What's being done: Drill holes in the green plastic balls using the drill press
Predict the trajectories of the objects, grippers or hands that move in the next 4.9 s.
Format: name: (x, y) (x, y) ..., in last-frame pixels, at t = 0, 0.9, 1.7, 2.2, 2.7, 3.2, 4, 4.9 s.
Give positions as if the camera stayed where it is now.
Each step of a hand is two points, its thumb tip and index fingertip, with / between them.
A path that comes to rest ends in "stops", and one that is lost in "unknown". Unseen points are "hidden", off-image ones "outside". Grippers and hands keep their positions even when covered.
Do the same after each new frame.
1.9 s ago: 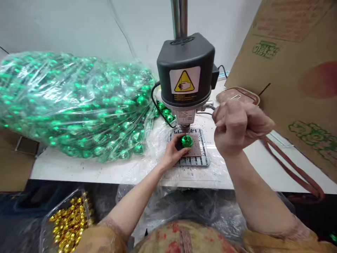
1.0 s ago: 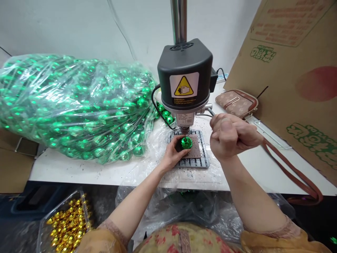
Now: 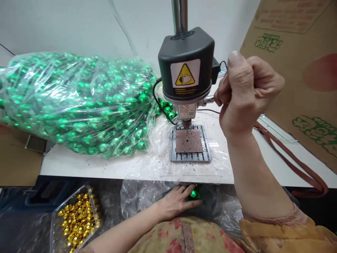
shiny green plastic ball: hidden hidden (181, 135) (184, 135) (186, 136) (188, 137) (188, 137) (186, 139)
drill press lever with red knob: (219, 97) (215, 95) (220, 95) (221, 94) (219, 95) (219, 97) (216, 106) (218, 95)
right hand: (228, 55)/(227, 93) (230, 62)/(226, 97) (232, 61)/(226, 101) (232, 55)/(225, 99) (233, 56)/(223, 98) (231, 70)/(223, 107) (223, 104)/(225, 130) (231, 42)/(227, 90)

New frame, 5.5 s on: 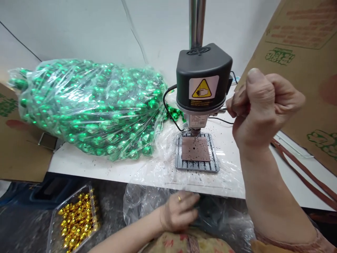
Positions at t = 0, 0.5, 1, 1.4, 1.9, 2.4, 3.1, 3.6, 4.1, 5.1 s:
shiny green plastic ball: hidden (175, 117) (171, 120) (166, 135) (188, 140) (193, 142) (196, 144) (196, 144) (196, 145) (195, 141)
left hand: (194, 211)/(204, 214) (178, 115)/(176, 113) (175, 117)/(173, 116) (159, 129)/(163, 127) (189, 142)/(183, 134) (196, 147)/(189, 133) (200, 151)/(195, 138) (200, 151)/(195, 139) (200, 151)/(195, 139) (194, 149)/(187, 142)
right hand: (249, 73)/(245, 104) (250, 78)/(242, 113) (247, 80)/(240, 113) (248, 80)/(242, 112) (251, 76)/(245, 112) (255, 79)/(237, 109) (259, 72)/(245, 111) (256, 79)/(241, 117) (249, 109)/(240, 132) (248, 106)/(237, 133)

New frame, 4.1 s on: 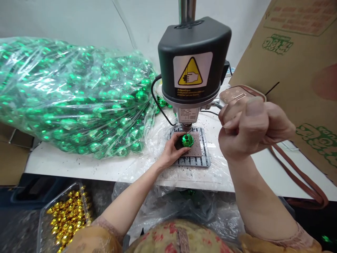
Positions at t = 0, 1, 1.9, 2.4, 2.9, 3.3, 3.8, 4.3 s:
drill press lever with red knob: (223, 110) (224, 109) (237, 93) (239, 87) (241, 85) (240, 89) (239, 87) (239, 93)
left hand: (191, 147)/(186, 134) (184, 145)/(178, 138) unknown
right hand: (246, 102)/(233, 130) (245, 98)/(229, 130) (254, 38)/(235, 94) (277, 18)/(232, 92) (275, 17)/(230, 93) (271, 19)/(233, 90) (271, 23)/(234, 90) (268, 25)/(236, 88)

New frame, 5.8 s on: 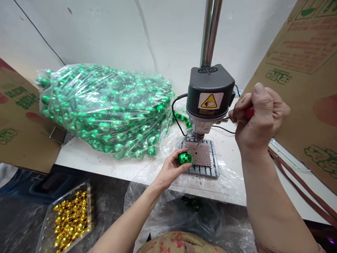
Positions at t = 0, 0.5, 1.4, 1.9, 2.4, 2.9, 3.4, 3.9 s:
shiny green plastic ball: (185, 159) (189, 163) (194, 169) (194, 171) (196, 173) (193, 175) (195, 173) (188, 172)
left hand: (193, 163)/(189, 150) (183, 153)/(191, 153) (203, 179)/(198, 161) (203, 181)/(199, 162) (205, 182)/(198, 165) (205, 183)/(194, 169) (195, 170)/(193, 163) (179, 162)/(192, 167)

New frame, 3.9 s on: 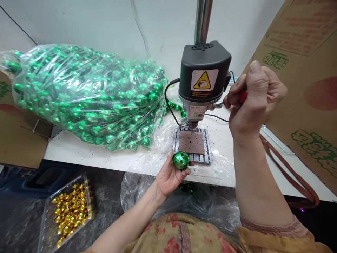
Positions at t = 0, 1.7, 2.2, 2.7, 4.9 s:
shiny green plastic ball: hidden hidden hidden (172, 111) (167, 144)
drill press lever with red knob: (232, 102) (228, 100) (229, 92) (231, 97) (230, 85)
left hand: (173, 151)/(185, 155) (159, 132)/(160, 132) unknown
right hand: (253, 64)/(235, 93) (248, 69)/(235, 97) (248, 58)/(233, 92) (251, 58)/(235, 94) unknown

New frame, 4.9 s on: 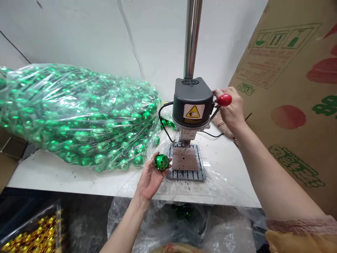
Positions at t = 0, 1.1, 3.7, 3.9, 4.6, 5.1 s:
shiny green plastic ball: (162, 162) (160, 163) (165, 157) (164, 159) (166, 141) (168, 136)
left hand: (157, 157)/(159, 151) (151, 156)/(158, 155) (160, 153)/(163, 150) (159, 153)/(164, 154) (162, 135)/(167, 137) (166, 130)/(166, 130)

